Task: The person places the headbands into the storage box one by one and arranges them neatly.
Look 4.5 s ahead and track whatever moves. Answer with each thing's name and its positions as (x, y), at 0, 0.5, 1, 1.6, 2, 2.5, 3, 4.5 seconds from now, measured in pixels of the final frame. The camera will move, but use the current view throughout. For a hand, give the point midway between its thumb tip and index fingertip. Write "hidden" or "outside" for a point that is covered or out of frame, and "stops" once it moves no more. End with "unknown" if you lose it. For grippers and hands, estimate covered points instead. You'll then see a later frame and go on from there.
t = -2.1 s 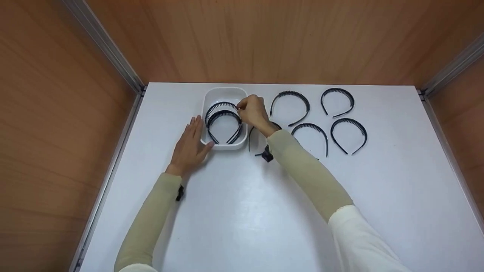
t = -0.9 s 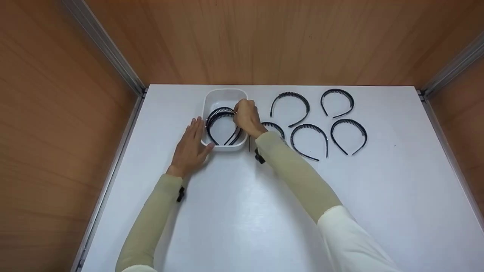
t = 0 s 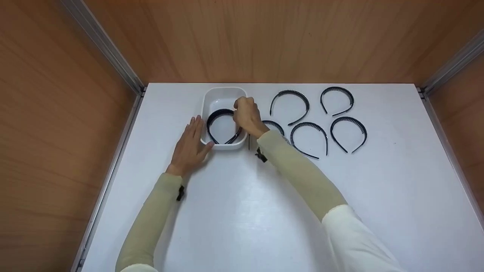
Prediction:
right hand: (232, 109) (239, 108) (249, 108) (266, 107) (285, 105) (306, 108) (330, 108) (360, 125)

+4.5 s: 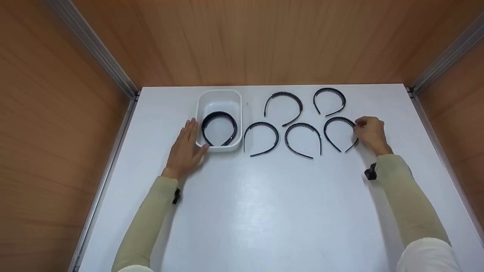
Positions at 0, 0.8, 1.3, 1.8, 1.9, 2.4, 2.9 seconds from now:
black toothed headband: (341, 133) (342, 132) (340, 128) (334, 123) (332, 123) (324, 121) (313, 121)
right hand: (352, 125) (353, 126) (353, 122) (347, 117) (346, 116) (338, 114) (327, 113)

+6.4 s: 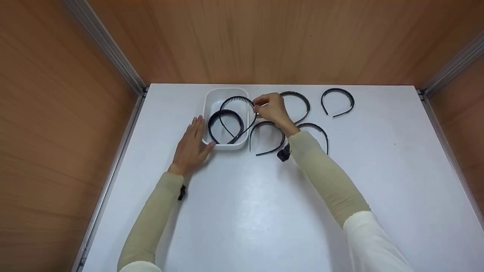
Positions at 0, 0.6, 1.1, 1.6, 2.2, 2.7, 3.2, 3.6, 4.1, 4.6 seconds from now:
black toothed headband: hidden (231, 118) (224, 122) stops

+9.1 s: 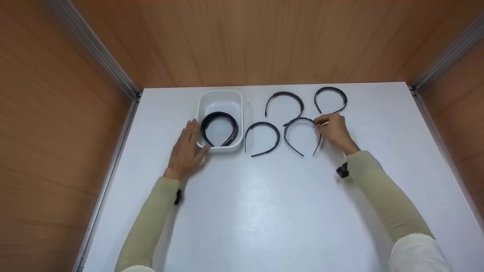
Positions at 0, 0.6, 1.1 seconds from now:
black toothed headband: (302, 135) (298, 129) (287, 123)
right hand: (313, 124) (310, 120) (300, 114)

